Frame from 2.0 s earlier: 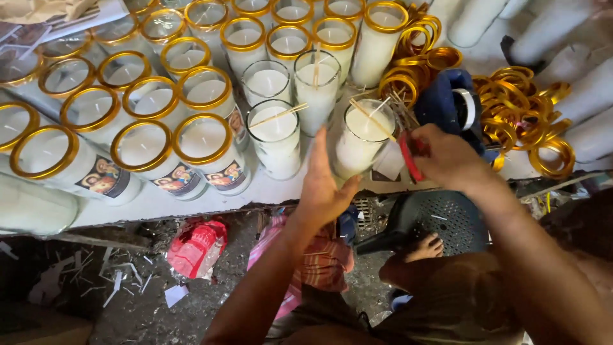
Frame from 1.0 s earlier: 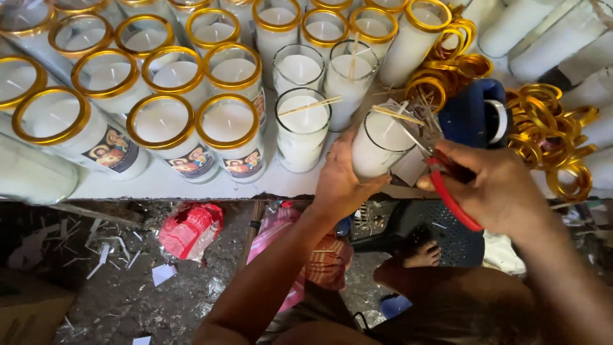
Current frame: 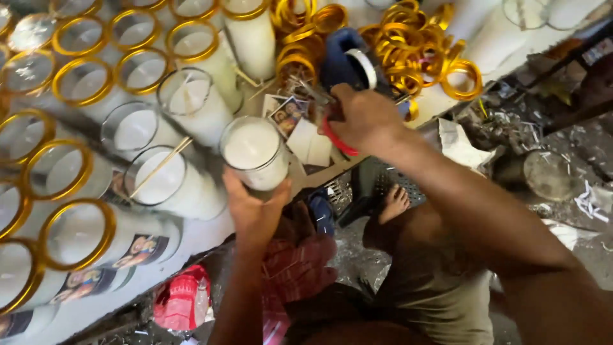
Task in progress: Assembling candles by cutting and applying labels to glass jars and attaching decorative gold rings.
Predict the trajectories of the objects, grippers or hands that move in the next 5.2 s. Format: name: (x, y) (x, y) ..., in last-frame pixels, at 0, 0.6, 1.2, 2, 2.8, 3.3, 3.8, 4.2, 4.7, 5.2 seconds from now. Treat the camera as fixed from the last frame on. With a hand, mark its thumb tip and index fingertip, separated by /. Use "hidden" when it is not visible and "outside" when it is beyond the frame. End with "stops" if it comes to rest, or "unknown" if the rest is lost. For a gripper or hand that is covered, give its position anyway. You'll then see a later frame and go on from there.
white candle in glass jar: (257, 155) (257, 156) (258, 156) (255, 153) (242, 161) (242, 161) (242, 161) (255, 140) (279, 139) (269, 161)
gold ring: hidden (469, 78) (438, 64) (438, 45) (310, 231) (320, 190) (237, 130) (246, 126) (273, 125) (263, 144)
gold ring: hidden hidden hidden (424, 51) (305, 236) (109, 208) (45, 224) stops
left hand: (296, 178)/(238, 154) (297, 181)/(232, 147) (290, 184)/(250, 159) (286, 181)/(231, 155) (317, 276)/(286, 233) (158, 236)/(70, 203) (241, 197)/(193, 165) (273, 162)/(213, 118) (286, 151)/(246, 117) (271, 174)/(236, 118)
right hand: (333, 135)/(335, 103) (381, 76)/(388, 63) (428, 82)/(428, 71) (437, 85)/(439, 71) (337, 229)/(318, 221) (334, 194)/(323, 171) (271, 147)/(254, 138) (286, 155)/(258, 156) (308, 150)/(282, 139) (294, 162)/(279, 127)

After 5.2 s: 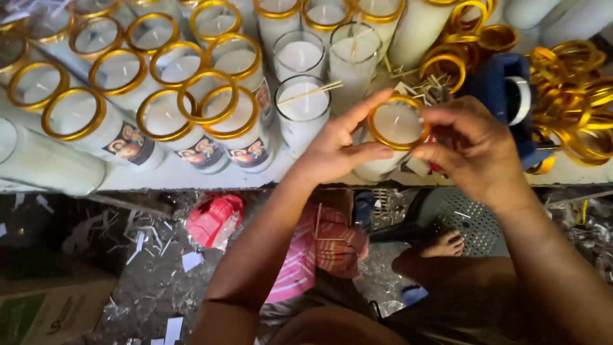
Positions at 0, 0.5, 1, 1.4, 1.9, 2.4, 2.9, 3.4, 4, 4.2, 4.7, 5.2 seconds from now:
white candle in glass jar: (390, 140) (389, 127) (384, 129) stops
piece of clear tape: hidden hidden hidden hidden hidden hidden hidden hidden hidden (534, 144) (494, 187) hidden
left hand: (394, 151)/(391, 88) (396, 154)/(378, 83) (442, 195)/(430, 148) (540, 225)/(563, 199) (558, 199)/(567, 168) (568, 190)/(587, 188) (552, 196)/(548, 196) (503, 223)/(492, 190) (452, 238)/(458, 220) (463, 244)/(467, 236) (484, 205)/(488, 186) (339, 136)/(347, 132)
right hand: (419, 151)/(425, 114) (420, 151)/(427, 117) (556, 125)/(555, 116) (531, 123)/(547, 101) (576, 133)/(599, 108) outside (543, 160)/(549, 147) (545, 155)/(535, 144) (537, 165)/(541, 144) (533, 158)/(539, 144) (497, 208)/(513, 167) (472, 211)/(488, 171)

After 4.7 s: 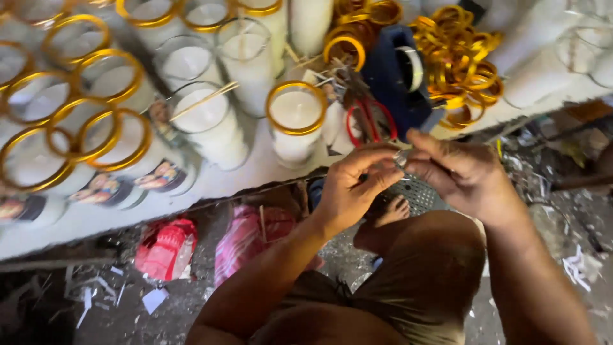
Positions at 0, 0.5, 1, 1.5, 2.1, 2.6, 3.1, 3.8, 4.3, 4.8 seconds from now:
white candle in glass jar: (295, 123) (295, 123) (295, 123) (309, 123) (294, 136) (293, 136) (302, 136) (302, 133) (301, 137) (308, 129)
gold ring: (296, 107) (296, 107) (296, 107) (305, 109) (293, 122) (293, 125) (302, 124) (302, 121) (303, 122) (309, 115)
piece of clear tape: (402, 158) hidden hidden hidden hidden hidden hidden (333, 110) (337, 122) hidden
left hand: (398, 177)/(398, 158) (245, 145)/(253, 139) (266, 109)/(250, 93) (334, 123)/(271, 88) (308, 166)/(278, 84) (317, 160)/(326, 116) (321, 165)/(315, 98) (317, 157)/(325, 116) (323, 166)/(277, 86) (332, 148)/(279, 92)
right hand: (411, 176)/(411, 137) (389, 185)/(391, 145) (386, 170)/(389, 139) (378, 188)/(379, 167) (326, 130)/(312, 114) (353, 177)/(349, 179) (313, 155)/(304, 129) (334, 126)/(341, 116) (336, 125)/(327, 96) (335, 126)/(335, 84)

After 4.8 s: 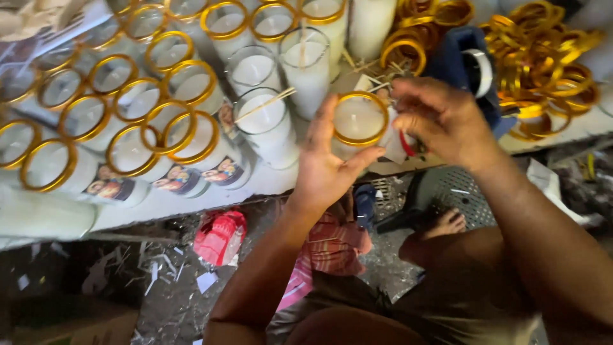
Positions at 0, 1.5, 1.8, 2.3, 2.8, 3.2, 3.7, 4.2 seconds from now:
white candle in glass jar: (358, 132) (347, 148) (335, 159) (334, 168) (336, 167) (330, 172) (327, 164) (331, 169)
gold ring: (360, 119) (326, 151) (311, 176) (306, 199) (311, 202) (304, 203) (298, 198) (306, 199)
gold ring: hidden (583, 129) (575, 93) (335, 172) (383, 107) (405, 98) (336, 177) (385, 104)
left hand: (381, 152)/(332, 96) (363, 178)/(326, 118) (336, 189)/(298, 144) (332, 209)/(291, 170) (335, 211)/(301, 174) (328, 208)/(293, 172) (313, 194)/(298, 186) (329, 207)/(294, 185)
right hand: (386, 130)/(389, 89) (555, 139)/(566, 147) (538, 124)/(542, 114) (364, 191)/(331, 186) (379, 138)/(378, 145) (408, 131)/(389, 127) (359, 192)/(338, 187) (377, 139)/(381, 147)

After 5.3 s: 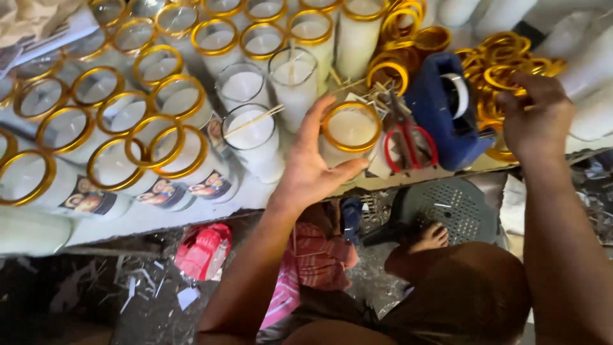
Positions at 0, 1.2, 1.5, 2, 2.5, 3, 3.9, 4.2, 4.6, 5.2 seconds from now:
white candle in glass jar: (349, 139) (350, 138) (350, 138) (350, 138) (350, 138) (350, 138) (350, 138) (355, 137) (347, 148) (339, 151)
gold ring: (351, 127) (353, 123) (353, 123) (353, 123) (353, 123) (353, 123) (353, 123) (355, 124) (347, 136) (337, 141)
piece of clear tape: hidden (514, 179) (489, 180) (442, 182) (387, 184) (383, 180) hidden hidden (374, 159) (363, 161)
left hand: (363, 160)/(327, 99) (502, 210)/(510, 175) (505, 215)/(504, 168) (461, 211)/(457, 174) (377, 186)/(381, 184) (386, 195)/(382, 168) (323, 121)/(311, 106) (385, 153)/(322, 110) (363, 170)/(326, 114) (360, 168)/(314, 118)
right hand: (504, 95)/(514, 77) (534, 190)/(540, 168) (495, 142)/(506, 127) (483, 149)/(477, 132) (409, 197)/(399, 169) (397, 192)/(390, 158) (418, 192)/(420, 167) (395, 216)/(398, 187) (403, 161)/(404, 149) (363, 180)/(360, 151)

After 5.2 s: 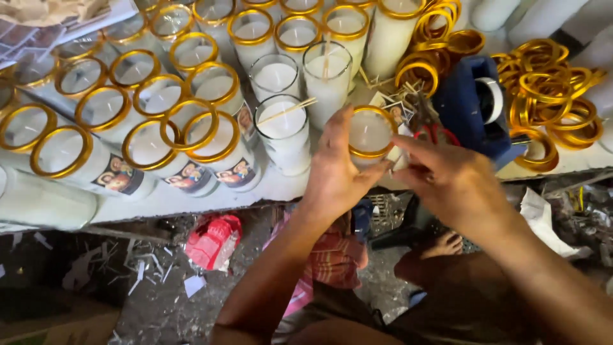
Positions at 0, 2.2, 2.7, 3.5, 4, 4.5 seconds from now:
religious picture label: hidden (392, 112) (392, 112) (393, 119) (434, 104) (401, 152)
right hand: (393, 172)/(394, 142) (406, 128)/(409, 107) (434, 110)/(442, 86) (401, 112)/(391, 83) (452, 94)/(454, 95) (432, 146)/(441, 125)

